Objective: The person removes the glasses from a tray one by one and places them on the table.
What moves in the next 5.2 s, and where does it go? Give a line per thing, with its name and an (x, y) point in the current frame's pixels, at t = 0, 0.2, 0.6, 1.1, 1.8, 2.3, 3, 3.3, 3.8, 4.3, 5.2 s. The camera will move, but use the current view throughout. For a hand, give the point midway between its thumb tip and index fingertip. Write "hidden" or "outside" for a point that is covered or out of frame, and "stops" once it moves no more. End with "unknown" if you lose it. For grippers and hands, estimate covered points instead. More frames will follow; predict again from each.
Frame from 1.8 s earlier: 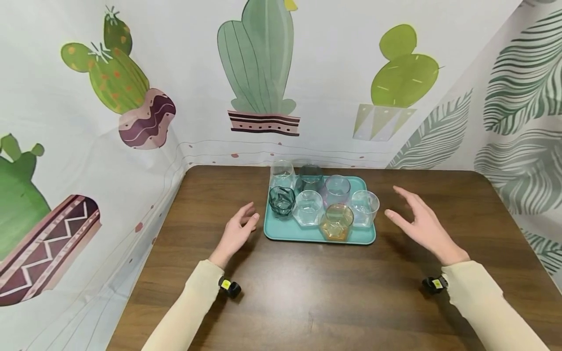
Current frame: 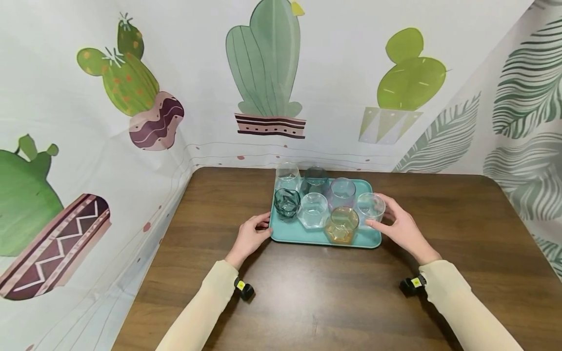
clear iridescent hexagonal glass: (370, 210) (374, 206) (386, 199) (399, 187) (398, 177) stops
right hand: (373, 208) (377, 204) (392, 196) (407, 184) (404, 173) (407, 171) (413, 171) (419, 175) (420, 181) (409, 192) (379, 214)

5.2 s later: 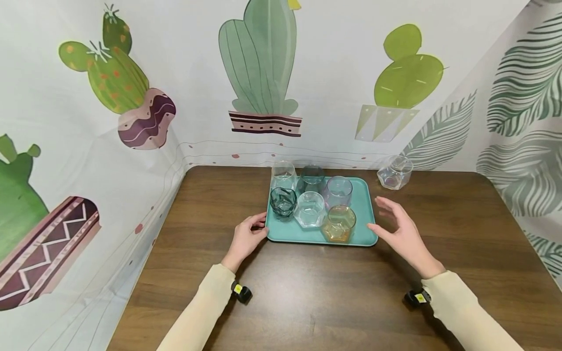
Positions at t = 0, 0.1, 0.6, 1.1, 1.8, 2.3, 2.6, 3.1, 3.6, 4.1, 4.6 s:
amber hexagonal glass: (338, 223) (338, 223) (338, 223) (339, 223) (339, 223) (340, 223) (342, 224) (355, 224) (375, 220) (395, 217) (413, 212)
right hand: (375, 213) (372, 215) (357, 222) (348, 223) (342, 221) (341, 221) (344, 222) (359, 221) (381, 219) (400, 216) (420, 211)

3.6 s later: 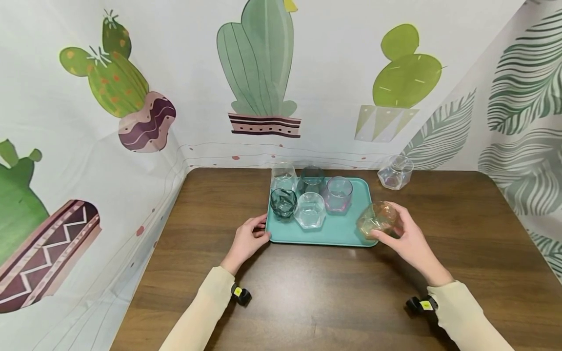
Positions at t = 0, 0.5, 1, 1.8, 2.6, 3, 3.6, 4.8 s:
amber hexagonal glass: (376, 220) (396, 218) (414, 212) (432, 206) (440, 195) (439, 188) (435, 177) (428, 175)
right hand: (381, 219) (400, 216) (420, 210) (438, 203) (447, 190) (444, 181) (441, 172) (433, 169)

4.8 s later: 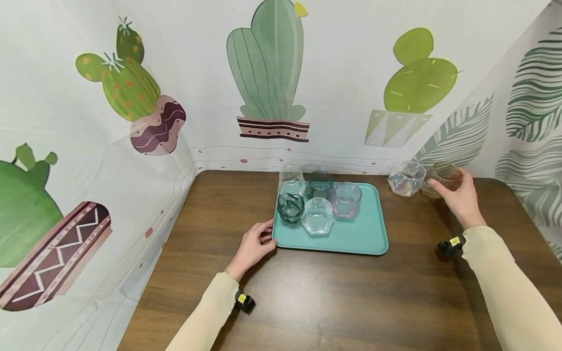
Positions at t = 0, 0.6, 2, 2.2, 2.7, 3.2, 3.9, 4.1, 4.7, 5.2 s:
right hand: (447, 175) (452, 175) (447, 195) (438, 198) (415, 201) (394, 202) (374, 200) (371, 199) (359, 197) (352, 196)

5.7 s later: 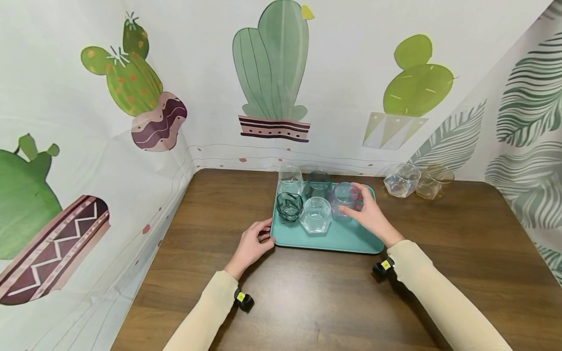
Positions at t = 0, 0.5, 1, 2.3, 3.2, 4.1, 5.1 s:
pink-purple hexagonal glass: (345, 200) (345, 201) (347, 202) (369, 215) (403, 217) (444, 215) (478, 205)
right hand: (348, 195) (346, 196) (349, 199) (371, 212) (407, 216) (451, 212) (485, 201)

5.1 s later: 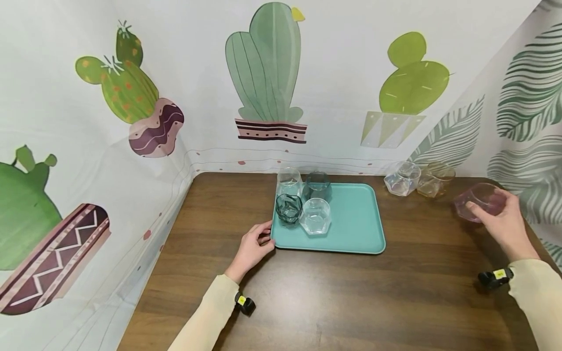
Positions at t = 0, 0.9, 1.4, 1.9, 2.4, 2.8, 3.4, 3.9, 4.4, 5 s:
pink-purple hexagonal glass: (479, 202) (476, 185) (471, 180) stops
right hand: (487, 198) (486, 180) (479, 175) (477, 176) (474, 175) (476, 177) (483, 190) (472, 198) (455, 205) (425, 211)

